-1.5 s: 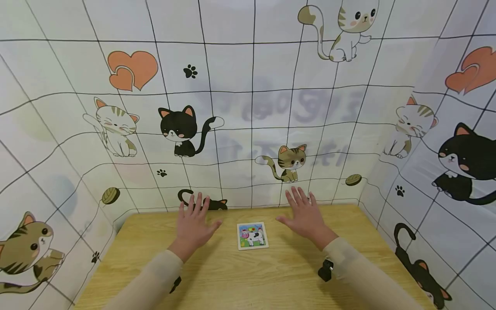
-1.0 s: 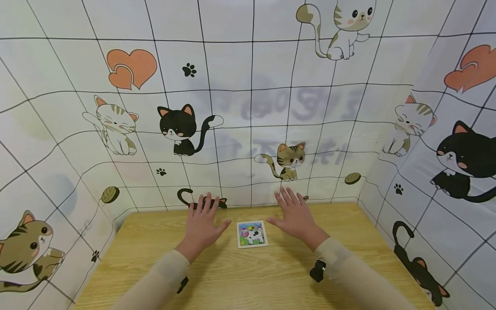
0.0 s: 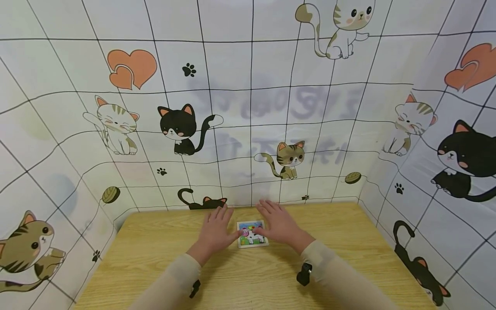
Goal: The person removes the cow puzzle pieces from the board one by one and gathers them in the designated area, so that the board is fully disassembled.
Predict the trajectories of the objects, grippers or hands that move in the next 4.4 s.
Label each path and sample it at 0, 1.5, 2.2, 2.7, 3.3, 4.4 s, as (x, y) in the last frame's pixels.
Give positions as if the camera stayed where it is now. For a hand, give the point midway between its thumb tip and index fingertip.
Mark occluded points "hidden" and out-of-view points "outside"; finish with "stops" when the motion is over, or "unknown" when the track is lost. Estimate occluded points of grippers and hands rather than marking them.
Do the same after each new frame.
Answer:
left hand: (240, 220) (245, 230) stops
right hand: (258, 217) (249, 225) (243, 229) stops

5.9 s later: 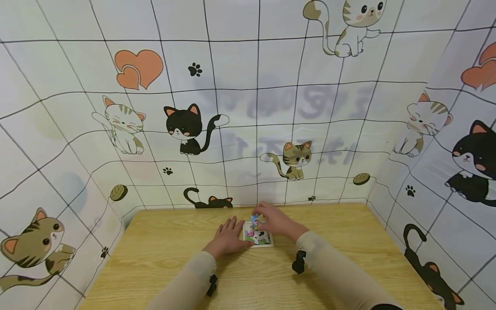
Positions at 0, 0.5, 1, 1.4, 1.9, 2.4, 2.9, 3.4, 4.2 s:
blue sky corner puzzle piece: (254, 219) (264, 215) (275, 213) (279, 212) (281, 214) (282, 222) stops
right hand: (258, 220) (267, 217) (278, 214) (283, 214) (285, 216) (286, 224) (286, 224) (286, 224) (280, 221)

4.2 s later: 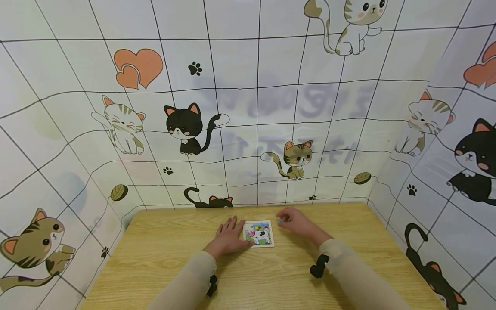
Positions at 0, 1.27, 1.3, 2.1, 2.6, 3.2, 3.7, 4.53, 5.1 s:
blue and yellow edge puzzle piece: (258, 226) (258, 226) (258, 226) (257, 225) (257, 224) (258, 224) (259, 224) (261, 223) (267, 216)
right hand: (280, 221) (255, 229) (255, 229) (255, 230) (256, 230) (257, 227) (257, 229) (260, 227) (267, 219)

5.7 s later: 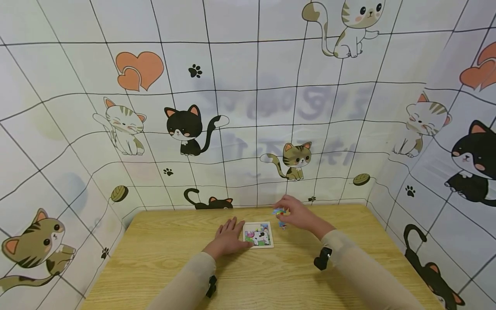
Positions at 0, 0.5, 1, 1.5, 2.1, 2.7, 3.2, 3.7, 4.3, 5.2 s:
blue and yellow edge puzzle piece: (278, 211) (287, 209) (291, 211) (294, 216) (292, 221) stops
right hand: (277, 214) (287, 211) (292, 212) (294, 218) (294, 223) (294, 224) (294, 224) (295, 223) (283, 224) (265, 231)

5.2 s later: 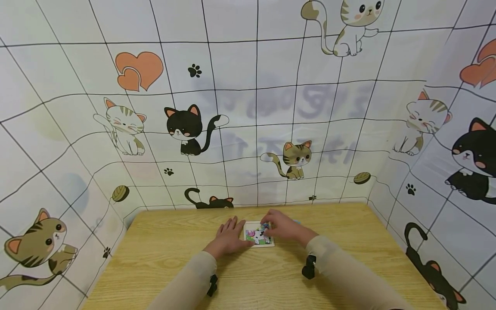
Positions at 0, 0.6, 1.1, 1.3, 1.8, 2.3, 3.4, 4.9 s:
blue and purple corner puzzle piece: (265, 226) (266, 227) (266, 227) (266, 226) (267, 226) (266, 224) (267, 224) (291, 216)
right hand: (265, 230) (265, 233) (264, 233) (264, 233) (265, 232) (265, 227) (268, 227) (292, 217)

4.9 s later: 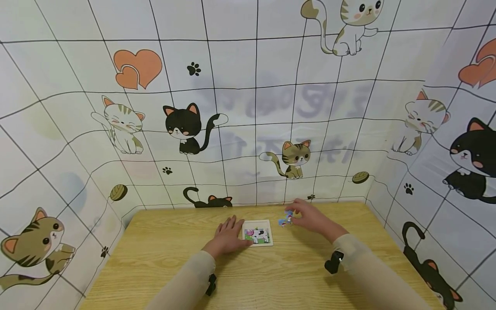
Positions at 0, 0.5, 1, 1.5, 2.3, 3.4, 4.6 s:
blue and purple corner puzzle piece: (290, 215) (298, 213) (302, 214) (306, 217) (305, 221) stops
right hand: (291, 216) (300, 214) (305, 215) (309, 219) (308, 223) (300, 221) (253, 231)

